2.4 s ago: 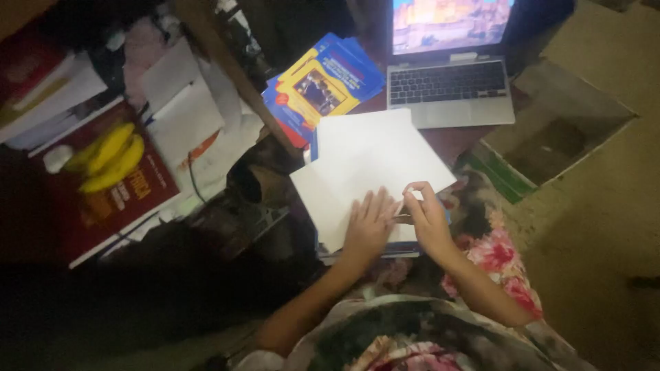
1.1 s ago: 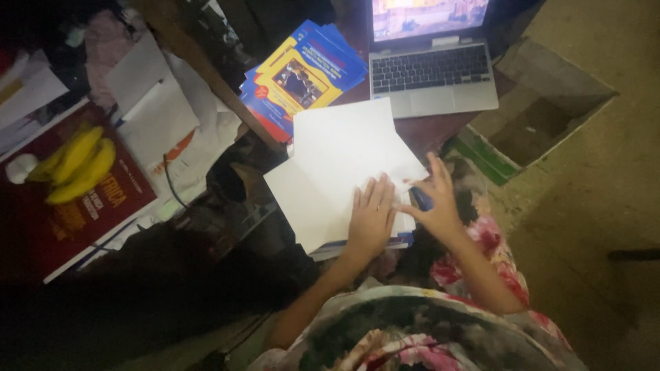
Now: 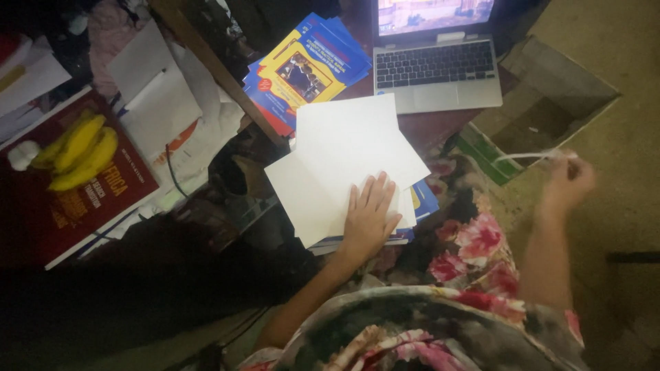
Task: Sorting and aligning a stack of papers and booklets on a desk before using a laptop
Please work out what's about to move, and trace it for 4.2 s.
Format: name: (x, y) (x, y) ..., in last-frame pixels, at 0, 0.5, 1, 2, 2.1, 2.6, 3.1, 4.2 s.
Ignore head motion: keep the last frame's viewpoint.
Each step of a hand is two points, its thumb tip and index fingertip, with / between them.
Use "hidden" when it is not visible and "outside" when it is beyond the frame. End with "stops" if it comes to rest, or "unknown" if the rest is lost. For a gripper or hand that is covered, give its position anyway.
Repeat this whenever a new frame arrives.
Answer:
blue and yellow manual cover sheet with white back: (348, 185) (346, 181) (347, 174) (362, 159) (381, 173) (441, 144) (381, 79) (301, 76)
thin white paper strip: (528, 157) (551, 233) hidden hidden hidden hidden hidden hidden
left hand: (401, 215)/(393, 182) (320, 182)/(307, 162) (282, 180)/(273, 178) (371, 216)/(384, 210) (382, 228)/(395, 229) (375, 201)/(318, 165) (308, 109)/(296, 94) (325, 224)/(323, 212)
right hand: (563, 159)/(571, 157) (543, 212)/(565, 228) (460, 203)/(454, 194) (465, 187)/(426, 213) (473, 184)/(431, 200) (435, 206)/(452, 191) (479, 180)/(485, 184) (470, 185)/(462, 177)

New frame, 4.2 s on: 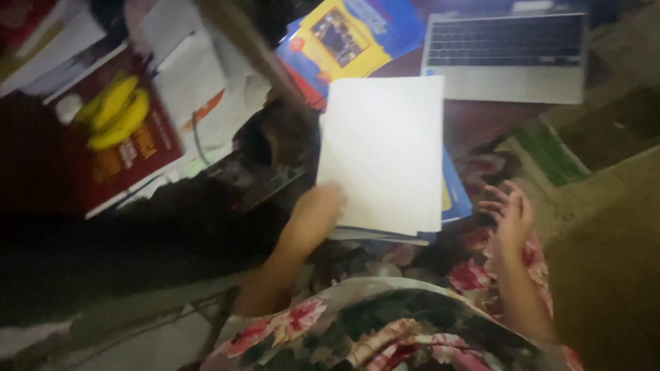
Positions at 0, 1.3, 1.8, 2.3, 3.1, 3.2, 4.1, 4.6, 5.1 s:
blue and yellow manual cover sheet with white back: (384, 153) (366, 152) (416, 140) (404, 136) (390, 130) (388, 132) (367, 135) stops
left hand: (342, 212)/(342, 199) (320, 194)/(316, 176) (397, 199)/(390, 178) (393, 212)/(381, 172) (397, 201)/(392, 193) (399, 200)/(394, 196) stops
right hand: (514, 193)/(507, 182) (396, 243)/(399, 219) (428, 216)/(417, 206) (412, 214)/(409, 200) (398, 212)/(397, 212) (400, 211)/(400, 210) (408, 205)/(411, 203) stops

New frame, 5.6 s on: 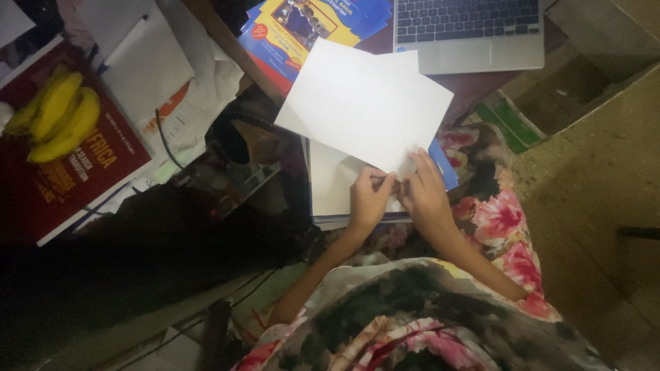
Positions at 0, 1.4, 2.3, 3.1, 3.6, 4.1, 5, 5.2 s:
blue and yellow manual cover sheet with white back: (364, 108) (383, 105) (379, 139) (416, 123) (423, 89) (301, 20) stops
blue and yellow manual cover sheet with white back: (332, 181) (332, 181) (332, 181) (332, 181) (332, 181) (332, 181) (357, 154) (361, 155)
left hand: (394, 176)/(386, 176) (391, 172)/(384, 171) (354, 168)/(362, 155) (378, 165)/(373, 158) (323, 131)/(322, 121) (294, 54)/(255, 43) (316, 200)/(309, 191) (316, 199)/(311, 193)
right hand: (399, 178)/(408, 181) (627, 169)/(634, 185) (430, 215)/(405, 201) (459, 187)/(478, 172) (510, 156)/(500, 150) (478, 170)/(472, 159) (412, 215)/(414, 226) (413, 215)/(417, 220)

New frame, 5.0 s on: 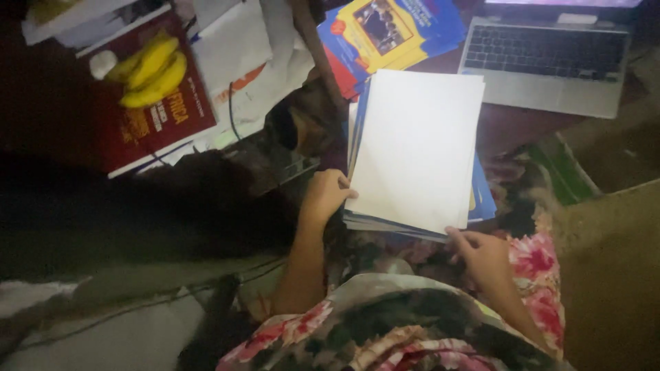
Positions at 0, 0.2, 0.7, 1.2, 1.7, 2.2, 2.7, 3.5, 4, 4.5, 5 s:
blue and yellow manual cover sheet with white back: (416, 150) (416, 151) (462, 138) (536, 151) (431, 30) (431, 132) (415, 121) (425, 205) (577, 167) outside (383, 27)
left hand: (353, 195)/(349, 186) (353, 195)/(350, 188) (370, 185)/(367, 171) (409, 173)/(419, 163) (350, 91)/(351, 89) (353, 174)/(367, 141) (351, 137)/(338, 134) (397, 230)/(421, 236) (451, 209)/(450, 183) (347, 68)/(333, 54) (326, 37)/(336, 37)
right hand: (446, 231)/(445, 243) (446, 232)/(449, 238) (483, 221)/(482, 223) (494, 221)/(516, 208) (528, 208)/(523, 199) (518, 211)/(510, 201) (528, 213)/(533, 201) (498, 266)/(483, 228) (542, 240)/(551, 227) (515, 204)/(514, 196) (506, 207)/(516, 191)

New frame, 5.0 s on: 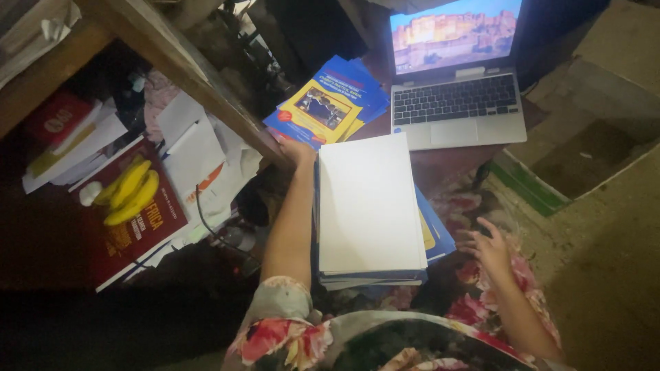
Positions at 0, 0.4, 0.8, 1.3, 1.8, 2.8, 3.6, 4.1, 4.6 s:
blue and yellow manual cover sheet with white back: (371, 203) (371, 203) (371, 203) (371, 203) (371, 203) (356, 215) (360, 214) (386, 210) (392, 208)
left hand: (276, 126)/(286, 123) (348, 135)/(348, 127) (357, 140)/(357, 138) (346, 144)/(350, 137) (322, 234)/(321, 229) (322, 237)/(325, 234) (335, 232)/(333, 226) (358, 227)/(350, 219) (363, 228)/(364, 219)
right hand: (473, 233)/(478, 216) (473, 229)/(474, 215) (476, 229)/(474, 218) (432, 251)/(435, 244) (420, 271)/(413, 253) (416, 271)/(409, 262) (446, 245)/(436, 251) (436, 254)/(454, 233) (446, 248)/(452, 235)

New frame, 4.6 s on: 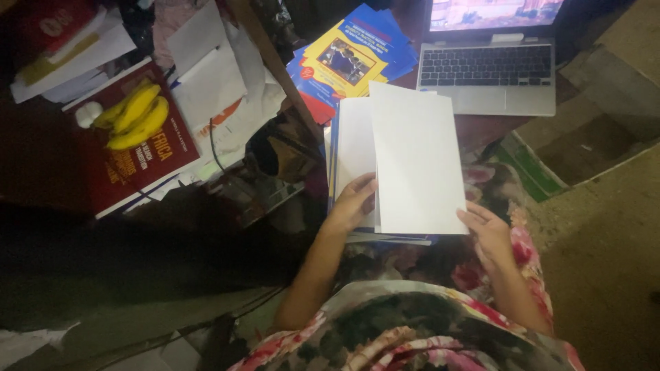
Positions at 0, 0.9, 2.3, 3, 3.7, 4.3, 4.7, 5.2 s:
blue and yellow manual cover sheet with white back: (418, 163) (433, 150) (443, 162) (438, 169) (442, 174) (424, 208) (447, 143) (469, 122)
white paper sheet: (379, 211) (386, 153) (362, 157) (407, 116) stops
left hand: (379, 184)/(380, 175) (375, 185)/(372, 169) (345, 175)/(335, 167) (396, 186)/(378, 163) (398, 200)/(405, 208) (344, 169)/(343, 165) (429, 203)/(414, 182) (412, 202)/(410, 177)
right hand: (457, 213)/(464, 201) (461, 214)/(465, 202) (478, 217)/(483, 213) (479, 203)/(485, 194) (509, 205)/(489, 192) (489, 233)/(487, 227) (469, 202)/(489, 220) (477, 212)/(490, 198)

